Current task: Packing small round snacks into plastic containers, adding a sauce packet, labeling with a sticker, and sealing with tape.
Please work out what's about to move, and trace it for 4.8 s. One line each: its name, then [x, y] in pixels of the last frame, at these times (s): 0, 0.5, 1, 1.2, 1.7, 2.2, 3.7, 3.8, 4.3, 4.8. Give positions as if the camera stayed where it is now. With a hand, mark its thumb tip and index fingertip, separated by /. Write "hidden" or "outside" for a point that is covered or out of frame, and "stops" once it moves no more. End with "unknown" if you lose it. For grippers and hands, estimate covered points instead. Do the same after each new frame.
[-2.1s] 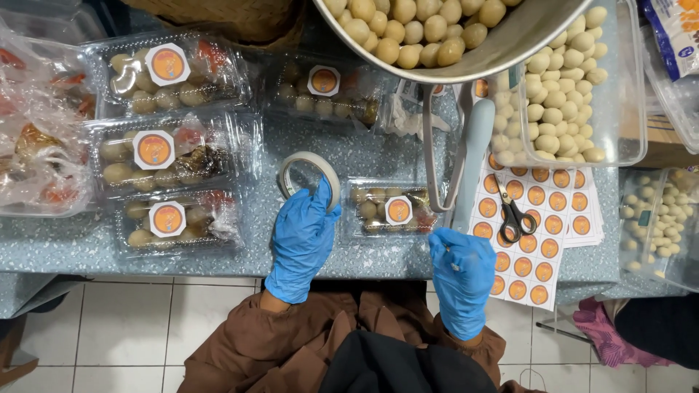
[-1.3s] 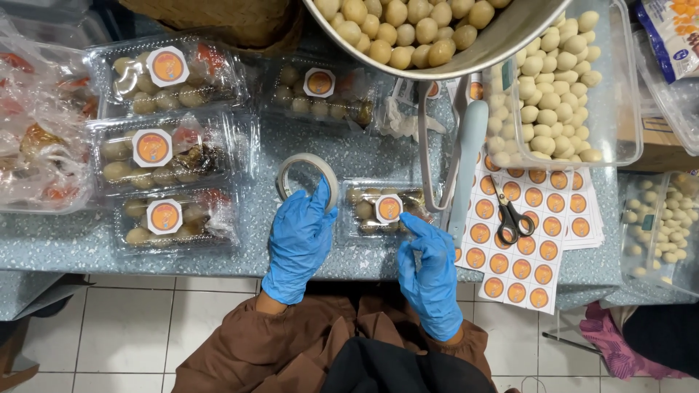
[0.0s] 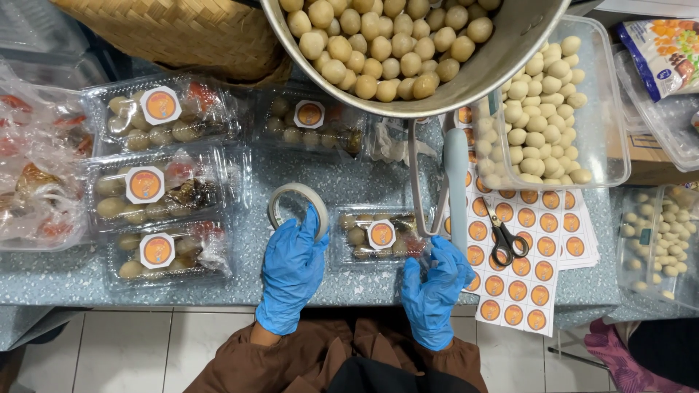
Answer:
roll of clear tape: [298, 212] [299, 212] [298, 212] [304, 223] [370, 298] [365, 303] [388, 280] [391, 283] [382, 294] [361, 257]
left hand: [322, 237]/[312, 209] [320, 236]/[315, 207] [320, 239]/[319, 221] [330, 255]/[320, 233] [390, 339]/[368, 312] [396, 341]/[381, 327] [354, 279]/[380, 258] [363, 276]/[387, 262] [372, 280]/[386, 287] [384, 307]/[398, 290]
right hand: [414, 259]/[437, 242] [416, 259]/[435, 244] [418, 261]/[438, 247] [414, 261]/[432, 252] [415, 265]/[438, 254] [415, 263]/[433, 256] [425, 290]/[415, 274] [427, 294]/[419, 274] [415, 294]/[402, 272] [430, 282]/[466, 304]

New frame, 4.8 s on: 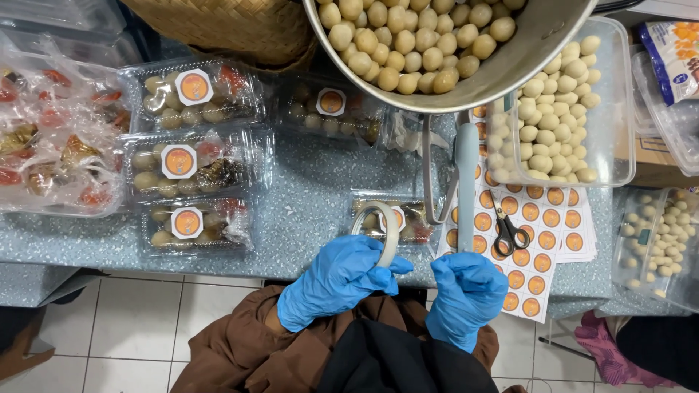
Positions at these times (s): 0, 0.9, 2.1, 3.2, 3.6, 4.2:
roll of clear tape: [376, 234] [387, 243] [383, 241] [374, 235] [382, 240] [388, 248]
left hand: [394, 278]/[408, 264] [402, 279]/[400, 265] [401, 265]/[404, 252] [387, 263]/[390, 250] [408, 279]/[383, 274] [409, 289]/[405, 268]
right hand: [435, 261]/[467, 282] [417, 280]/[442, 288] [415, 273]/[434, 283] [404, 265]/[418, 277] [416, 265]/[428, 284] [420, 275]/[424, 278]

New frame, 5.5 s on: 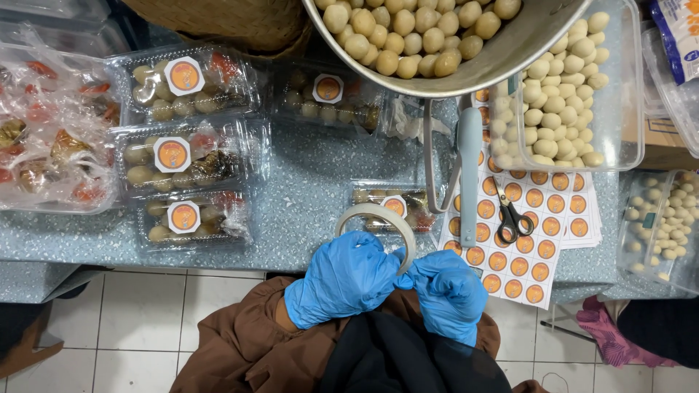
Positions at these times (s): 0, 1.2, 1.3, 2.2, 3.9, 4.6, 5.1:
roll of clear tape: [376, 240] [368, 243] [367, 243] [374, 231] [328, 202] [376, 226] [369, 237]
left hand: [393, 260]/[379, 268] [388, 261]/[369, 275] [390, 259]/[369, 274] [389, 254]/[384, 258] [363, 233]/[336, 238] [395, 249]/[399, 231] [394, 260]/[388, 245]
right hand: [429, 273]/[443, 293] [402, 267]/[435, 290] [401, 266]/[434, 290] [399, 260]/[417, 284] [521, 267]/[538, 267] [406, 256]/[418, 230] [401, 264]/[409, 257]

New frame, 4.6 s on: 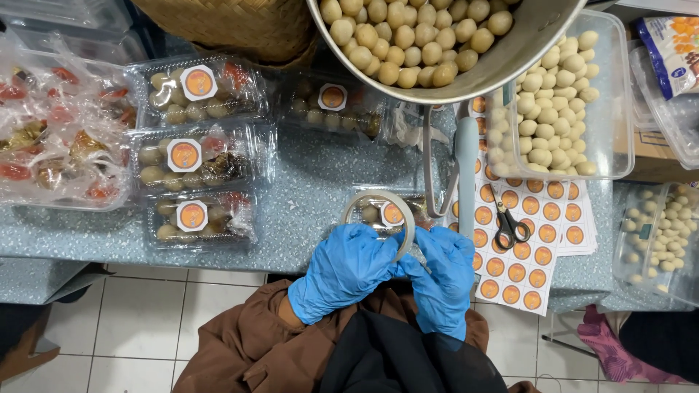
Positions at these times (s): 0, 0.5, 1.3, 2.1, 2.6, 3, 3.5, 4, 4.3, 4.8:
roll of clear tape: [378, 225] [371, 236] [396, 266] [391, 269] [388, 273] [391, 273] [387, 269] [392, 275] [389, 275] [386, 274]
left hand: [396, 247]/[400, 229] [395, 258]/[390, 244] [419, 308]/[434, 248] [409, 295]/[419, 234] [406, 296]/[421, 252] [410, 293]/[420, 237] [417, 298]/[425, 262] [415, 282]/[415, 262] [411, 282]/[414, 257] [409, 285]/[410, 275]
right hand: [407, 254]/[419, 229] [402, 263]/[409, 256] [426, 274]/[422, 268] [399, 279]/[398, 237] [417, 265]/[409, 263] [406, 268]/[403, 265] [409, 271]/[404, 267] [413, 264]/[406, 263] [404, 267]/[402, 263] [405, 265]/[400, 258]

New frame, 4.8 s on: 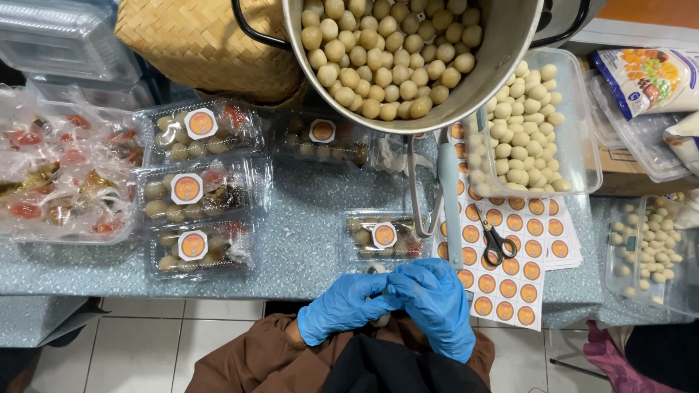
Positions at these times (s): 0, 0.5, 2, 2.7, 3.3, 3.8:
roll of clear tape: [379, 293] [384, 291] [424, 196] [415, 172] [407, 169] [409, 165]
left hand: [401, 301]/[402, 292] [398, 310]/[407, 261] [464, 257]/[487, 163] [440, 230]/[447, 151] [440, 188]/[448, 138] [452, 205]/[445, 141]
right hand: [397, 282]/[392, 276] [404, 269]/[406, 265] [470, 206]/[505, 166] [464, 166]/[461, 137] [467, 160]/[466, 140] [454, 148]/[479, 106]

